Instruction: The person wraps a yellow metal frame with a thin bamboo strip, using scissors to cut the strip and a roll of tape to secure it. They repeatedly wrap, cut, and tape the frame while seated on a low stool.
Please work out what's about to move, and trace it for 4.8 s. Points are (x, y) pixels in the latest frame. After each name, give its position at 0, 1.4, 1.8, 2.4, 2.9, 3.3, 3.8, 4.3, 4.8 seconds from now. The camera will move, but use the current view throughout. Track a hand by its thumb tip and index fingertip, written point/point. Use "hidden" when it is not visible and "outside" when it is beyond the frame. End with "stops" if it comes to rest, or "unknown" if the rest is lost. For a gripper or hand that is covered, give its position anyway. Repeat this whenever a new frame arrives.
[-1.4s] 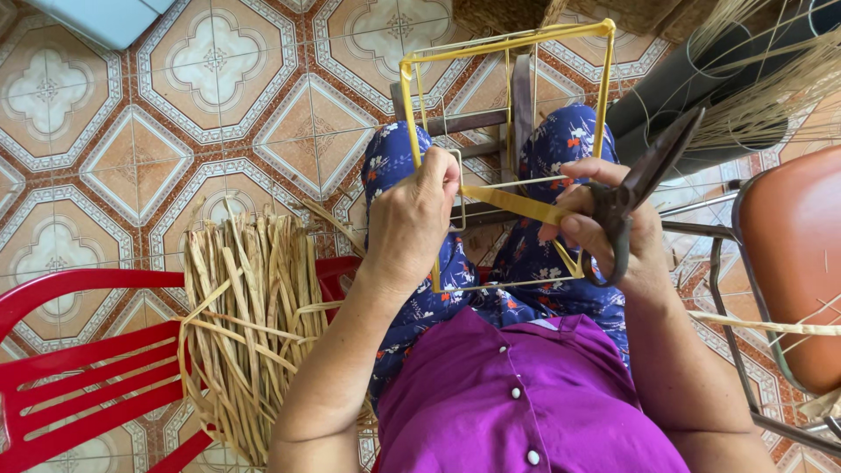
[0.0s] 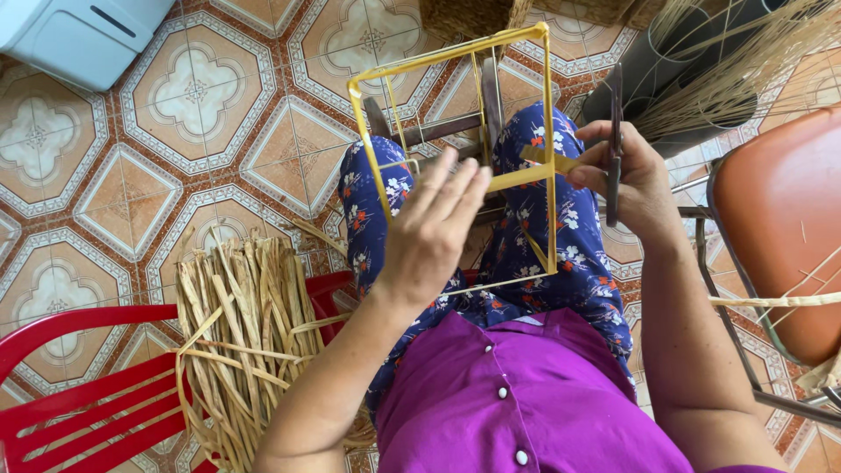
yellow-taped wire basket frame: (460, 160) (448, 167) (448, 162) (441, 164) (448, 168) (442, 145) (427, 98) (437, 92) (434, 92)
large dark scissors: (614, 147) (679, 191) (585, 276) (577, 248) (625, 199) (584, 116) (567, 21) (619, 241) (581, 187)
roll of yellow tape: (559, 163) (597, 158) (620, 175) (616, 168) outside (271, 177) (308, 223) (469, 298) (509, 228)
left hand: (471, 197)/(485, 170) (580, 155)/(577, 159) (572, 155)/(588, 159) (564, 158)/(585, 158) (515, 49)/(512, 14) (309, 218)/(300, 206) (324, 269)/(315, 252) (407, 331)/(410, 316) (368, 207)/(344, 186)
right hand: (574, 176)/(583, 137) (624, 187)/(679, 145) (570, 306)/(557, 278) (556, 264)/(547, 248) (575, 199)/(594, 189) (536, 136)/(547, 115) (531, 5)/outside (577, 283)/(571, 209) (510, 229)/(517, 187)

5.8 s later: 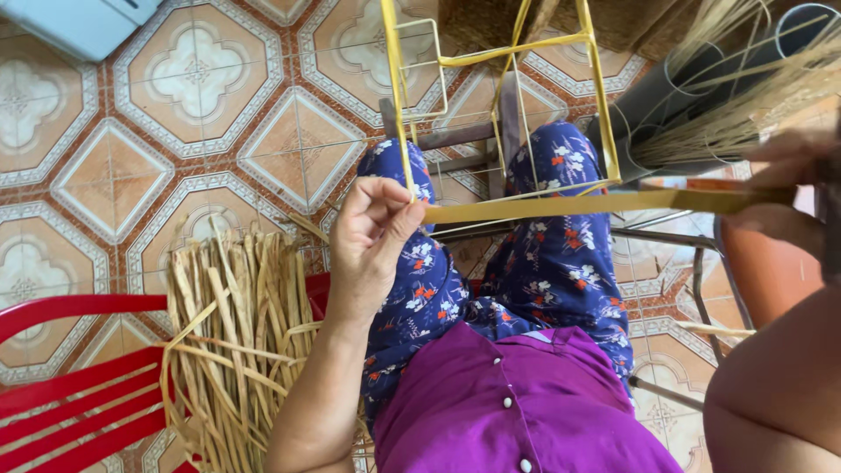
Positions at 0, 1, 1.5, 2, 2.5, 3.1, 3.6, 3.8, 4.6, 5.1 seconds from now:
yellow-taped wire basket frame: (499, 92) (495, 93) (490, 96) (476, 98) (464, 96) (462, 95) (483, 103) (476, 100) (504, 119) (503, 142)
large dark scissors: (830, 197) (708, 149) (709, 158) (740, 180) (642, 297) (597, 257) (628, 214) (642, 187) (633, 114) (602, 47)
roll of yellow tape: (716, 194) (649, 173) (640, 181) (658, 190) (651, 171) (678, 146) outside (327, 58) (364, 119) (350, 37)
left hand: (416, 208)/(405, 199) (469, 207)/(455, 197) (595, 190)/(583, 183) (623, 170)/(619, 160) (602, 164)/(619, 161) (624, 142)/(650, 142) (495, 55)/(500, 24) (351, 149)/(345, 131) (386, 157)/(386, 142) (370, 57)/(372, 53)
right hand: (735, 218)/(750, 159) (642, 180)/(662, 145) (641, 190)/(664, 154) (652, 200)/(693, 159) (632, 334)/(609, 284) (577, 280)/(567, 259) (592, 198)/(625, 189) (577, 177)/(597, 165) (591, 117)/(598, 100) (565, 9)/(559, 37)

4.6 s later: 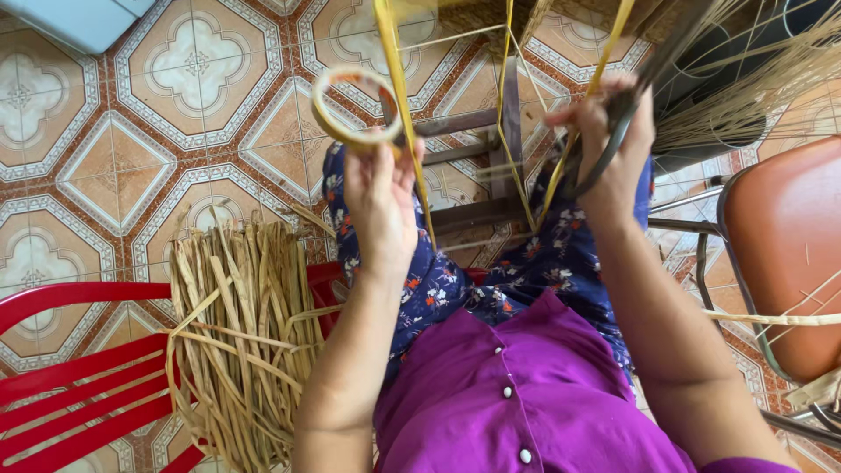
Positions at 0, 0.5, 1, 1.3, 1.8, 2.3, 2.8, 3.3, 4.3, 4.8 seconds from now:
yellow-taped wire basket frame: (499, 105) (500, 129) (494, 120) (494, 120) (491, 121) (496, 125) (493, 127) (496, 115) (486, 113) (483, 109)
large dark scissors: (631, 99) (601, 31) (680, 124) (601, 264) (581, 226) (596, 201) (701, 192) (672, 168) (639, 165) (666, 175)
roll of yellow tape: (357, 106) (343, 22) (334, 157) (510, 281) (518, 246) (514, 235) (630, 212) (613, 200) (582, 195) (603, 198)
left hand: (380, 145)/(380, 129) (364, 43)/(366, 38) (342, 220)/(349, 199) (453, 322)/(467, 292) (419, 224)/(407, 194) (437, 221)/(429, 208) (423, 209)/(412, 192) (448, 206)/(446, 185) (534, 203)/(543, 176) (591, 189)/(580, 160)
right hand: (588, 103)/(596, 85) outside/(557, 21) (643, 90)/(653, 72) (567, 302)/(562, 224) (534, 256)/(529, 224) (564, 240)/(545, 206) (652, 222)/(662, 175) (626, 201)/(631, 164) (595, 193)/(603, 161) (608, 199)/(632, 160)

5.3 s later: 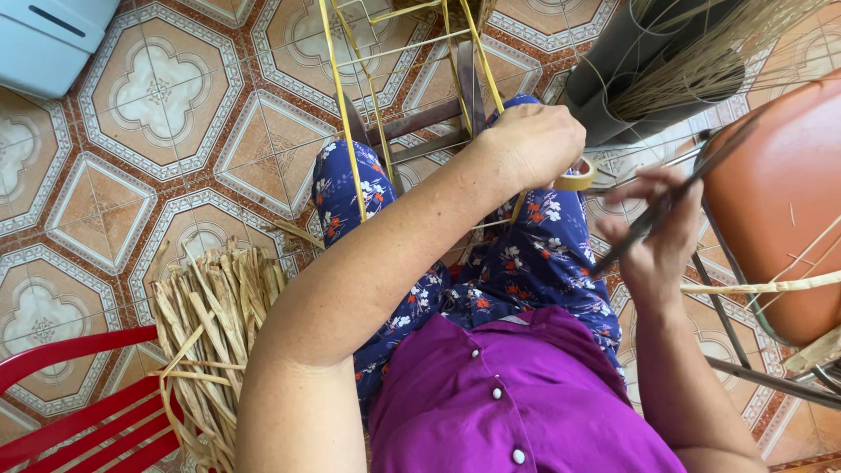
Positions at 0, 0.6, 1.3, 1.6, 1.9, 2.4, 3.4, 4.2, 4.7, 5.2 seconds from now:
yellow-taped wire basket frame: (420, 108) (420, 103) (426, 103) (419, 109) (406, 117) (455, 191) (444, 191) (421, 187) (421, 187) (429, 177)
large dark scissors: (664, 204) (567, 262) (592, 202) (573, 177) (574, 134) (659, 69) (665, 74) (651, 111) (568, 234) (558, 184)
roll of yellow tape: (569, 172) (598, 161) (427, 6) (268, 135) (318, 186) (330, 189) (297, 246) (290, 262) (489, 273) (483, 219)
left hand: (550, 178)/(561, 166) (558, 177)/(574, 162) (426, 60)/(427, 34) (292, 183)/(291, 171) (327, 217)/(329, 204) (335, 236)/(340, 217) (314, 288)/(306, 264) (308, 320)/(296, 287) (406, 284)/(401, 254) (387, 204)/(367, 200)
right hand: (593, 222)/(631, 181) (556, 298)/(537, 269) (549, 197)/(580, 182) (525, 177)/(543, 163) (523, 154)/(543, 129) (600, 66)/(637, 24) (598, 93)/(627, 60) (601, 102)/(632, 69) (520, 282)/(502, 236) (511, 220)/(503, 189)

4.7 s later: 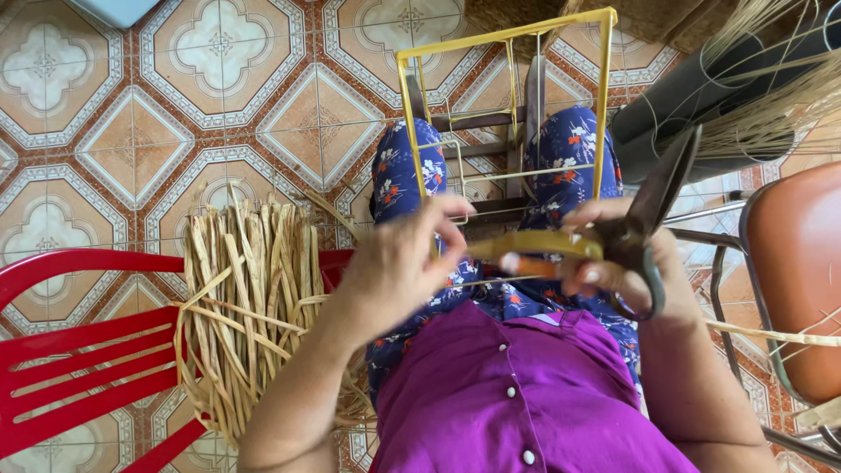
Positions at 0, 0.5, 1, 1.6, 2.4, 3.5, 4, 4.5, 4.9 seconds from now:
yellow-taped wire basket frame: (510, 151) (513, 148) (515, 147) (508, 147) (499, 147) (485, 151) (475, 147) (472, 144) (500, 145)
large dark scissors: (640, 226) (634, 180) (692, 153) (674, 141) (676, 139) (722, 144) (655, 282) (609, 248) (662, 201)
roll of yellow tape: (549, 252) (550, 203) (609, 199) (633, 170) (616, 172) (645, 170) (655, 166) (654, 159) outside
left hand: (464, 249)/(468, 218) (459, 170)/(447, 159) (477, 175)/(465, 171) (475, 172)/(463, 155) (507, 178)/(542, 150) (624, 147)/(625, 145) (610, 146)/(622, 148) (599, 158)/(623, 150) (656, 6)/outside
right hand: (581, 264)/(569, 220) (579, 207)/(576, 177) (657, 204)/(637, 149) (634, 173)/(642, 131) (628, 169)/(636, 134) (655, 172)/(681, 134) (627, 305)/(619, 266) (586, 270)/(579, 254) (609, 219)/(634, 206)

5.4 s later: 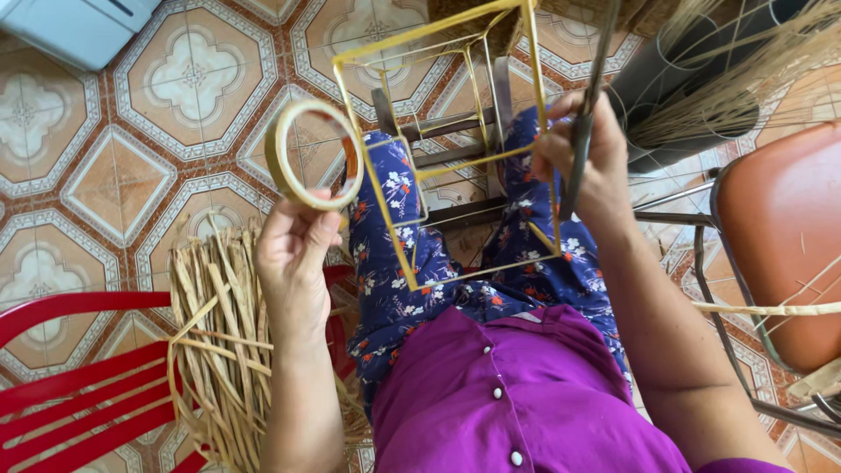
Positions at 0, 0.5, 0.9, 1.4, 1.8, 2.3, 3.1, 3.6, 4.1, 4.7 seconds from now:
yellow-taped wire basket frame: (453, 145) (445, 137) (467, 146) (472, 150) (477, 143) (465, 102) (450, 98) (454, 98) (455, 99) (434, 98)
large dark scissors: (587, 112) (586, 97) (568, 321) (585, 269) (579, 248) (607, 185) (738, 124) (681, 123) (681, 130) (700, 135)
roll of yellow tape: (315, 156) (355, 245) (511, 337) (539, 281) (525, 265) (512, 230) (641, 155) (605, 161) (610, 166) (617, 169)
left hand: (335, 212)/(326, 195) (348, 306)/(346, 284) (444, 341)/(441, 321) (416, 269)/(400, 268) (439, 275)/(423, 268) (410, 227)/(403, 214) (411, 229)/(403, 222) (422, 234)/(407, 196) (494, 218)/(470, 200) (574, 190)/(539, 179)
right hand: (543, 136)/(554, 115) (556, 100)/(575, 73) (541, 351)/(519, 293) (546, 296)/(537, 253) (542, 274)/(539, 230) (557, 241)/(553, 182) (664, 165)/(693, 119) (622, 156)/(639, 119) (624, 154)/(641, 123) (636, 161)/(656, 123)

